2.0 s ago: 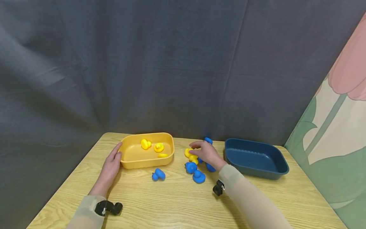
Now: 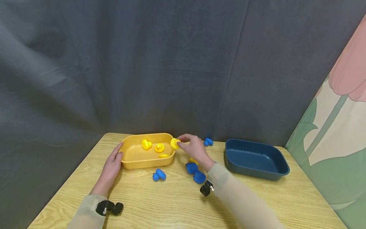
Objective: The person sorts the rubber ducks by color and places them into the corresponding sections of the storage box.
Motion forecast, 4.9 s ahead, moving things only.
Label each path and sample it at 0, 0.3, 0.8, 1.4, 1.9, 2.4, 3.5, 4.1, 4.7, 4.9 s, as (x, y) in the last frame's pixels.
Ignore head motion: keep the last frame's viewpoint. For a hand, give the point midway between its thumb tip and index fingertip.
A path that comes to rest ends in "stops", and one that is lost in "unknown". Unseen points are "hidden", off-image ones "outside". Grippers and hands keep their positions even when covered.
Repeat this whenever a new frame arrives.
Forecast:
yellow rubber duck: (175, 144) (168, 145) (162, 149) (130, 159) stops
right hand: (181, 142) (175, 143) (169, 145) (176, 142) (188, 141) (196, 147) (201, 155) (200, 156) (199, 154) (198, 151)

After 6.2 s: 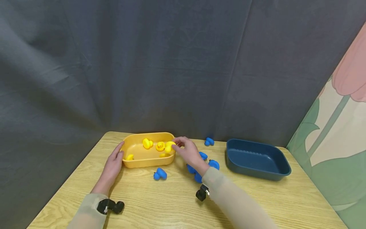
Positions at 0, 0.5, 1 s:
yellow rubber duck: (170, 147) (163, 151) (148, 156)
right hand: (176, 144) (169, 147) (169, 146)

